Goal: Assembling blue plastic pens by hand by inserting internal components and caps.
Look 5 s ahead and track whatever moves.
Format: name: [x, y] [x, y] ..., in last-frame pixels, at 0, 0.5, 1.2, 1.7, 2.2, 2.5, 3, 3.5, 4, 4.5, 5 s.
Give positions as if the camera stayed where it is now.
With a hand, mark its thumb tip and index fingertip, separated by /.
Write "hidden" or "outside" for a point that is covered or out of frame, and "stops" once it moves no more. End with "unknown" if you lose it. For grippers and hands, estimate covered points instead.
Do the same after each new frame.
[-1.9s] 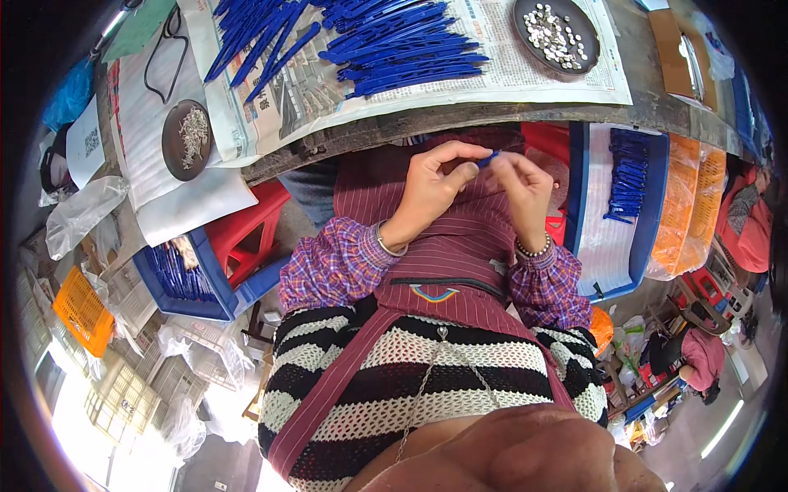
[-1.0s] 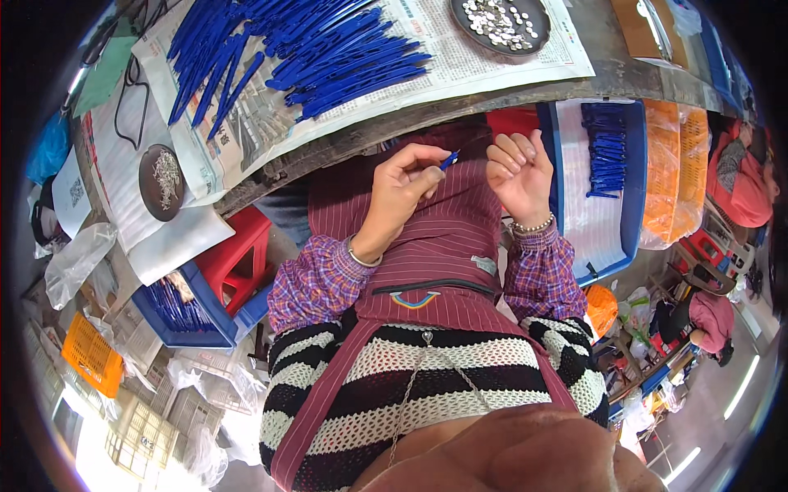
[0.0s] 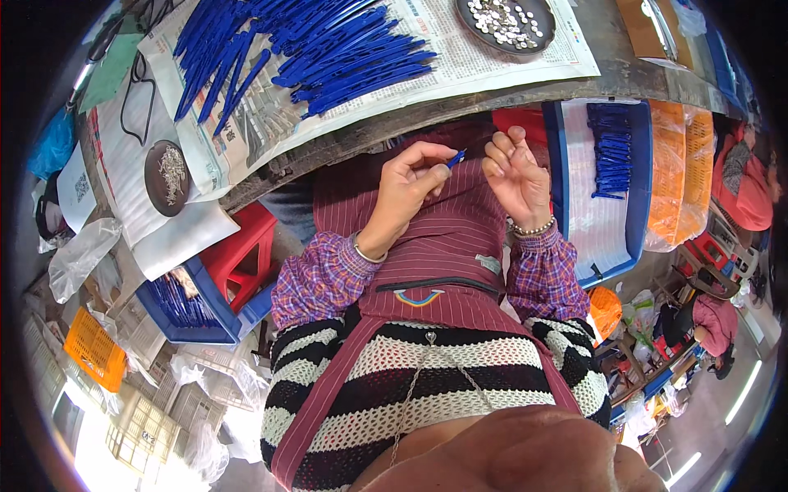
blue plastic pen: [453, 161] [454, 160] [454, 161] [457, 161] [460, 163] [460, 165] [463, 169] [408, 184] [546, 237] [550, 226] [419, 187]
left hand: [449, 170]/[453, 156] [447, 169]/[452, 156] [447, 169]/[452, 155] [448, 170]/[454, 156] [451, 172]/[456, 157] [451, 173]/[457, 158] [455, 176]/[462, 162] [476, 192]/[499, 182] [542, 238]/[554, 234] [529, 226]/[548, 220] [410, 193]/[415, 183]
right hand: [525, 150]/[518, 135] [525, 149]/[518, 138] [514, 160]/[512, 139] [479, 161]/[473, 141] [475, 163]/[485, 123] [473, 165]/[481, 126] [471, 173]/[471, 135] [439, 183]/[433, 150] [385, 197]/[365, 177] [390, 205]/[371, 187] [409, 208]/[399, 196]

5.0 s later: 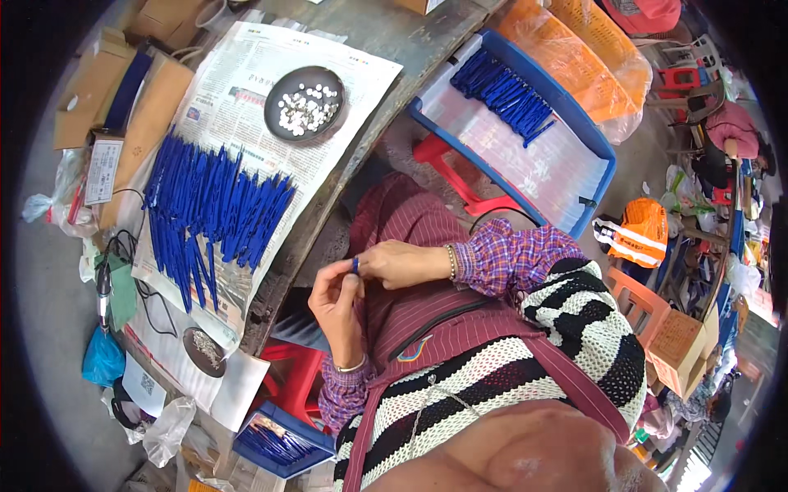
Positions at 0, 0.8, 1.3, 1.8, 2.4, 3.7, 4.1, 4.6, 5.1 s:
blue plastic pen: [356, 264] [397, 156] [402, 139] [404, 132] [415, 140] [422, 135] [396, 146] [351, 203] [296, 261]
left hand: [352, 273]/[350, 264] [396, 158]/[401, 145] [401, 135]/[404, 122] [403, 131]/[406, 119] [418, 133]/[421, 126] [419, 134]/[423, 127] [391, 148]/[396, 139] [346, 208]/[346, 193] [292, 264]/[289, 251]
right hand: [378, 280]/[363, 277] [369, 236]/[367, 234] [393, 204]/[388, 203] [400, 204]/[393, 205] [395, 200]/[389, 204] [400, 197]/[399, 198] [393, 212]/[389, 211] [391, 208]/[384, 204] [387, 200]/[382, 195]

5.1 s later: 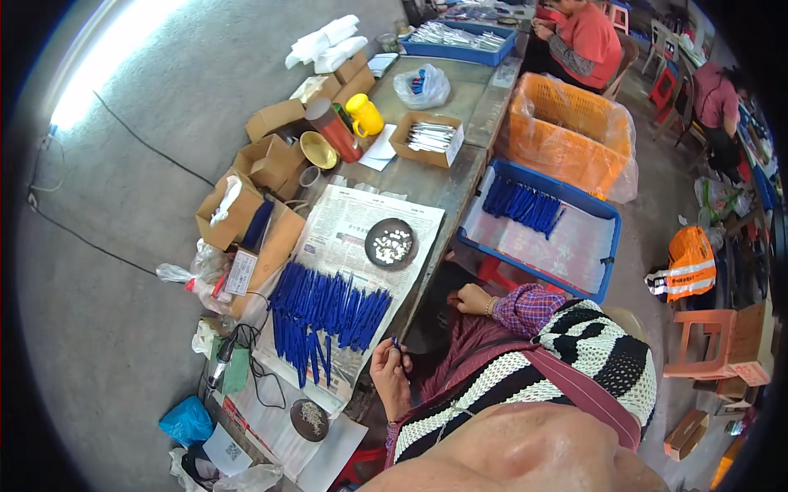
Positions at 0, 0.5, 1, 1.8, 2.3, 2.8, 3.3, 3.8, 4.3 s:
blue plastic pen: [396, 346] [386, 336] [398, 332] [403, 328] [409, 321] [417, 316] [410, 315] [420, 321] [423, 319]
left hand: [394, 348]/[391, 340] [385, 341]/[380, 331] [397, 336]/[395, 328] [403, 334]/[402, 324] [409, 330]/[408, 320] [415, 321]/[414, 312] [411, 322]/[407, 313] [418, 324]/[415, 315] [424, 326]/[422, 317]
right hand: [452, 303]/[448, 300] [456, 304]/[454, 300] [422, 316]/[418, 314] [407, 325]/[403, 319] [411, 318]/[410, 316] [418, 304]/[415, 307] [414, 305]/[411, 303] [422, 310]/[423, 312] [426, 315]/[432, 320]

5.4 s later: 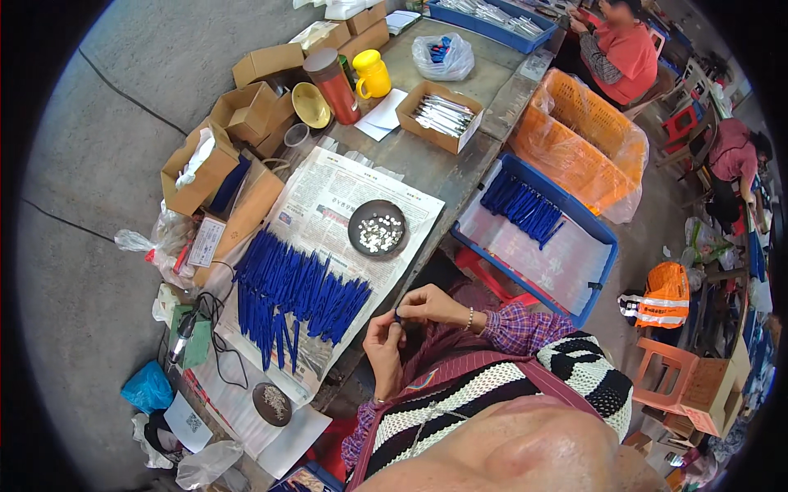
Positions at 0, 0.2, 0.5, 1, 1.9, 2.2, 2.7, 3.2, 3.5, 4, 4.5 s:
blue plastic pen: [398, 317] [402, 314] [450, 293] [556, 239] [549, 231] stops
left hand: [398, 323]/[395, 312] [404, 323]/[399, 310] [402, 327]/[398, 315] [405, 328]/[404, 317] [409, 325]/[408, 314] [411, 323]/[410, 313] [418, 324]/[417, 314] [422, 325]/[421, 313] [421, 328]/[419, 316] [418, 339]/[416, 320] [416, 341]/[415, 319]
right hand: [400, 311]/[402, 318] [403, 306]/[400, 311] [437, 259]/[432, 269] [554, 227]/[553, 224] [541, 246]/[551, 224] [540, 240]/[550, 221] [684, 325]/[709, 302] [677, 371]/[711, 332] [685, 363]/[726, 321] [659, 349]/[714, 315] [665, 322]/[725, 303]

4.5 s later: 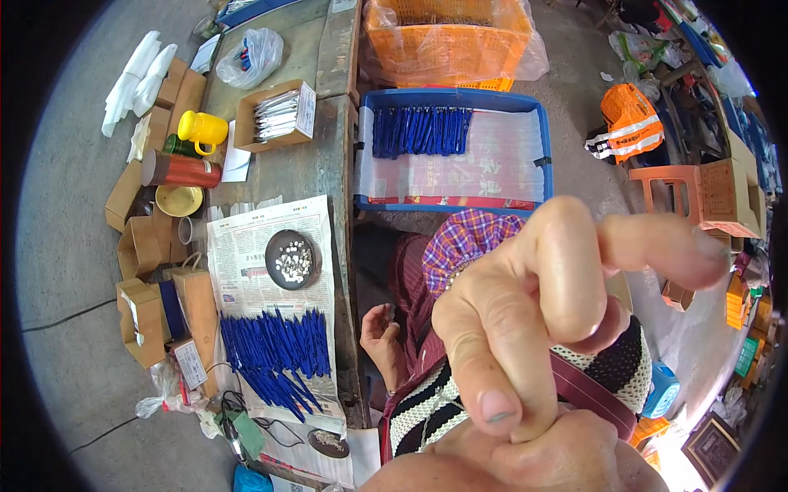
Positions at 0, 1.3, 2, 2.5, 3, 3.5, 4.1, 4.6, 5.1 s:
left hand: [397, 324]/[382, 306] [402, 320]/[384, 303] [408, 327]/[390, 309] [405, 327]/[404, 321] [402, 339]/[393, 332] [394, 350]/[389, 339] [405, 348]/[401, 339] [322, 398]/[315, 393] [303, 397]/[289, 397]

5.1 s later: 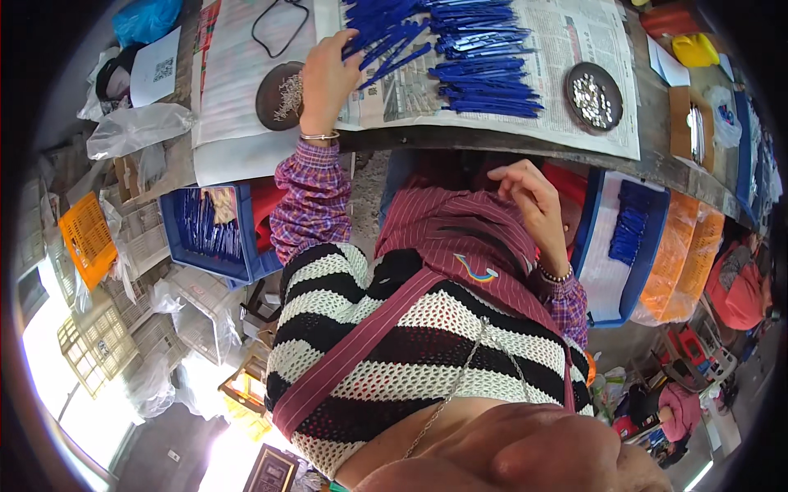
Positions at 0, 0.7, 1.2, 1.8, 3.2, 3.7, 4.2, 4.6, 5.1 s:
blue plastic pen: hidden hidden [354, 48] [358, 44] [491, 175] [507, 163] [502, 169] [495, 168] [500, 163]
left hand: [359, 53]/[355, 32] [351, 65]/[350, 41] [347, 62]/[352, 40] [343, 60]/[347, 37] [482, 160]/[504, 150] [469, 133]/[477, 128] [290, 102]/[286, 87] [289, 99]/[287, 89] [283, 85]/[280, 83]
right hand: [515, 189]/[496, 176] [540, 172]/[533, 163] [534, 184]/[540, 157] [545, 179]/[545, 163] [500, 187]/[490, 183] [514, 180]/[500, 176] [508, 181]/[494, 172] [502, 180]/[490, 178] [504, 176]/[490, 172]

